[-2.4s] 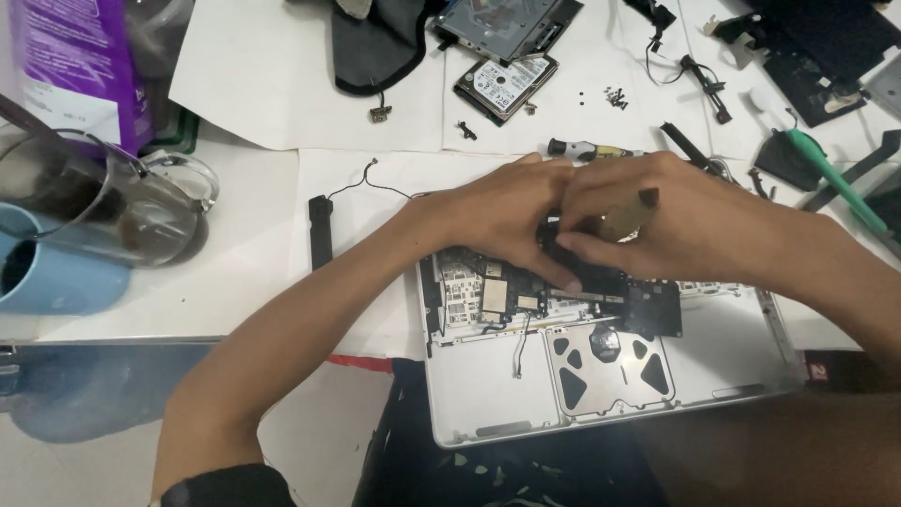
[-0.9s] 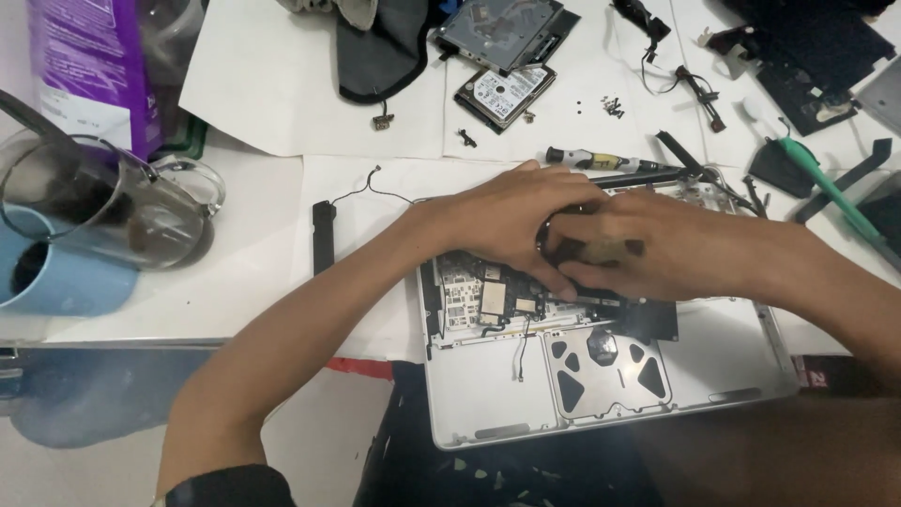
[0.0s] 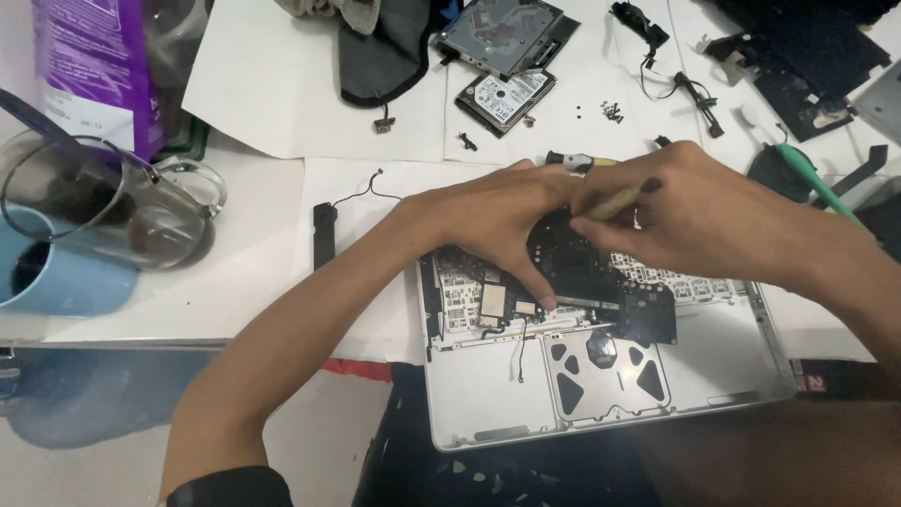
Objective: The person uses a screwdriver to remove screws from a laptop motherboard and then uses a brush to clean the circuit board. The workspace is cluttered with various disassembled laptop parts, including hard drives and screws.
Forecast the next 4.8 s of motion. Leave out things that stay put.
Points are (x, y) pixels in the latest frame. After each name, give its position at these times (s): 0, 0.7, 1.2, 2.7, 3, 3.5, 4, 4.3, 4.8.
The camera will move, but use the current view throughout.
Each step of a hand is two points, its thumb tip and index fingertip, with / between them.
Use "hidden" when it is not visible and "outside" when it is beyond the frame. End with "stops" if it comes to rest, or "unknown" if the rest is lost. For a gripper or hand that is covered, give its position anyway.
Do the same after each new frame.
small wooden-handled brush: (608, 207) (599, 203) (594, 227) (601, 211) (597, 224) (597, 214) (596, 220) (605, 232) (604, 226)
left hand: (555, 312)/(603, 220) (555, 314)/(606, 219) (554, 312)/(600, 223) (553, 316)/(598, 239) (552, 314)/(584, 241) (553, 314)/(588, 239) (553, 314)/(576, 244) (553, 316)/(578, 244) (553, 316)/(597, 241)
right hand: (578, 238)/(572, 232) (569, 237)/(569, 236) (574, 247)/(563, 243) (565, 243)/(558, 237) (563, 253)/(574, 259) (566, 246)/(571, 248) (566, 246)/(574, 248) (571, 254)/(557, 240) (572, 250)/(572, 246)

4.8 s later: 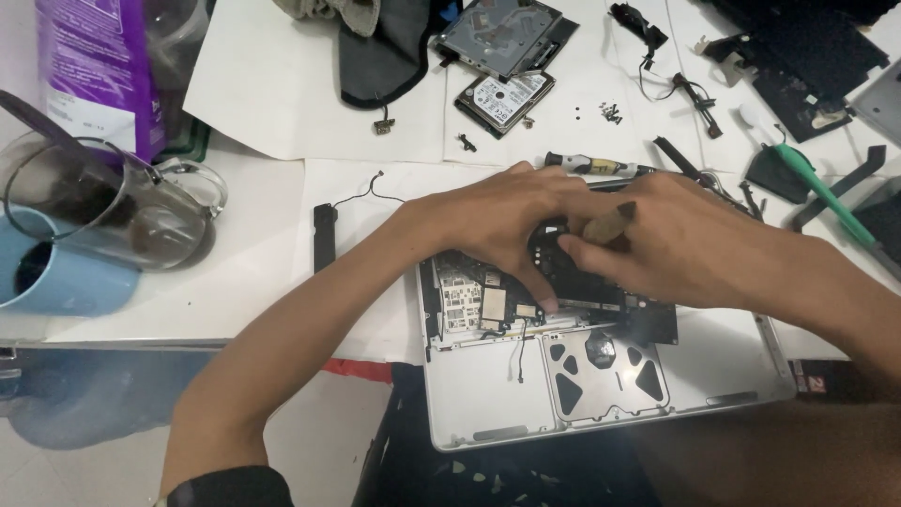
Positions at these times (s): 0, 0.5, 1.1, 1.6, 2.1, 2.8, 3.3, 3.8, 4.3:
left hand: (551, 317)/(595, 243) (551, 318)/(585, 246) (552, 316)/(572, 250) (554, 316)/(574, 248) (556, 315)/(607, 233) (555, 315)/(595, 236) (556, 317)/(595, 241) (554, 316)/(581, 248) (557, 317)/(583, 246)
right hand: (570, 251)/(570, 248) (558, 263)/(568, 267) (555, 261)/(586, 267) (562, 254)/(576, 245) (572, 239)/(559, 211) (567, 244)/(560, 215) (568, 242)/(567, 216) (566, 243)/(564, 213) (565, 244)/(571, 224)

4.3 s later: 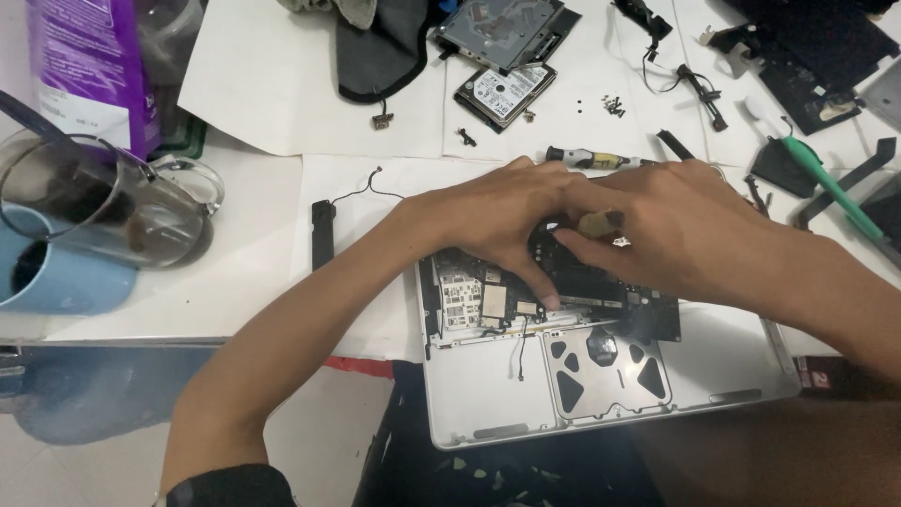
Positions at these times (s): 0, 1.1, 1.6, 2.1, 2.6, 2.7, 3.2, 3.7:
left hand: (557, 314)/(584, 242) (555, 315)/(574, 245) (554, 315)/(566, 251) (557, 313)/(572, 247) (556, 314)/(559, 242) (555, 315)/(565, 241) (555, 315)/(582, 241) (555, 316)/(581, 241)
right hand: (565, 240)/(572, 219) (560, 251)/(559, 230) (562, 246)/(561, 229) (565, 245)/(572, 230) (571, 249)/(603, 243) (577, 248)/(612, 240) (580, 262)/(607, 256) (586, 263)/(611, 251)

